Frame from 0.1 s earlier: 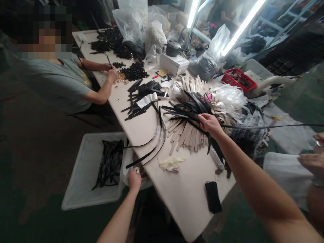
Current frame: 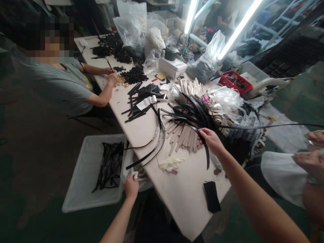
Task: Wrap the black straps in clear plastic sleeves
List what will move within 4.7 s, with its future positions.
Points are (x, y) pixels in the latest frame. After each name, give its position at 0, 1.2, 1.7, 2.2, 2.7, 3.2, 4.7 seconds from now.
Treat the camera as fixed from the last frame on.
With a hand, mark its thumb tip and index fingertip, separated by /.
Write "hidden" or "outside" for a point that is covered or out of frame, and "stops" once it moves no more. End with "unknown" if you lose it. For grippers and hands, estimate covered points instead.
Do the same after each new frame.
black strap: (199, 132) (183, 164) (217, 214) (254, 242) outside (219, 232) hidden
clear plastic sleeve: (136, 175) (177, 185) (209, 212) (225, 223) (239, 203) (228, 195) (208, 200)
left hand: (137, 177)/(138, 174) (171, 189)/(168, 186) (221, 222)/(208, 209) outside/(205, 224) (244, 224)/(230, 206) (218, 213)/(208, 212) outside
right hand: (199, 131)/(198, 132) (182, 160)/(184, 159) (214, 196)/(204, 197) (257, 208)/(234, 195) (241, 203)/(228, 196) (233, 192)/(222, 190) unknown

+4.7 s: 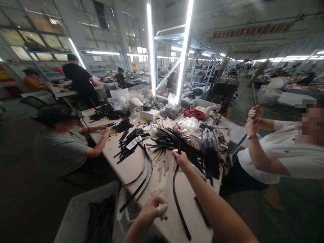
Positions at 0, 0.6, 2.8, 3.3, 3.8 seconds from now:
black strap: hidden (189, 204) (213, 227) (203, 215) (193, 204)
clear plastic sleeve: (167, 177) (168, 174) (179, 189) (185, 196) (181, 188)
left hand: (170, 206)/(167, 208) (171, 172)/(171, 173) (191, 201)/(187, 201) (185, 191)/(183, 192) (180, 185)/(180, 186)

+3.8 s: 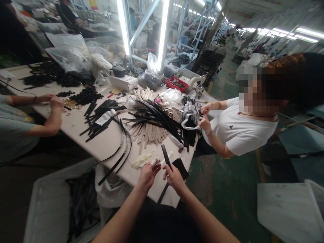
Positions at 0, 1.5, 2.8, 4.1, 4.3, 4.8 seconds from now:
black strap: (170, 175) (167, 182) (169, 184) (168, 181) (171, 181) (167, 177)
clear plastic sleeve: (158, 163) (152, 161) (153, 157) (148, 164) (150, 170) (151, 155)
left hand: (157, 161)/(158, 161) (154, 158)/(157, 161) (159, 162)/(160, 176) (157, 168)/(156, 183) (160, 172)/(161, 188) (155, 154)/(159, 157)
right hand: (166, 166)/(163, 171) (163, 175)/(162, 185) (167, 177)/(163, 182) (165, 179)/(166, 188) (166, 176)/(166, 185) (169, 181)/(168, 191)

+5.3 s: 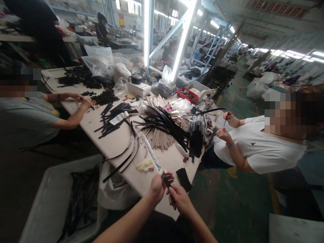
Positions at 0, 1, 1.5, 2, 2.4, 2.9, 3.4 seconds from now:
black strap: (169, 185) (162, 180) (157, 171) (154, 169) (155, 169) (160, 167) (160, 169)
clear plastic sleeve: (150, 152) (147, 158) (152, 164) (151, 163) (155, 169) (160, 167) (160, 169)
left hand: (166, 172)/(169, 176) (163, 178)/(166, 180) (167, 181)/(170, 184) (167, 183)/(170, 186) (151, 170)/(157, 169) (158, 166)/(159, 166) unknown
right hand: (168, 185)/(166, 193) (166, 187)/(166, 196) (165, 187)/(167, 199) (166, 190)/(166, 199) (171, 193)/(170, 201) (181, 191)/(179, 197) (179, 196)/(177, 202)

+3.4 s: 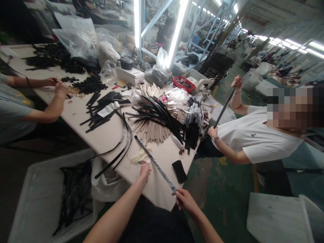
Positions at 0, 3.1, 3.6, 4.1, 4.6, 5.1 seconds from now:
black strap: (155, 164) (143, 176) (41, 228) (71, 134) hidden hidden
clear plastic sleeve: (155, 164) (143, 176) (41, 228) (71, 134) hidden hidden
bunch of sleeved black straps: (126, 138) (126, 138) (126, 138) (126, 138) (127, 133) (118, 130)
right hand: (175, 190)/(173, 195) (158, 182)/(155, 181) (80, 238)/(83, 211) (145, 196)/(144, 193) (156, 190)/(156, 188) (156, 189)/(157, 189)

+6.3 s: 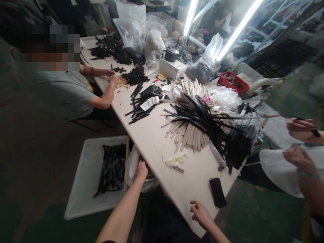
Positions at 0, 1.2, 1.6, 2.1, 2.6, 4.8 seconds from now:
clear plastic sleeve: (135, 162) (168, 130) (168, 134) (166, 139) (181, 137) (199, 164)
black strap: hidden hidden hidden (204, 126) (205, 151) (221, 207)
left hand: (146, 166)/(147, 162) (162, 122)/(162, 116) (168, 146)/(166, 146) (172, 157)/(171, 153) (186, 148)/(188, 147) (211, 180)/(214, 186)
right hand: (192, 207)/(189, 204) (189, 156)/(188, 154) (197, 154)/(196, 152) (202, 127)/(202, 126) (201, 150)/(199, 151) (220, 200)/(213, 204)

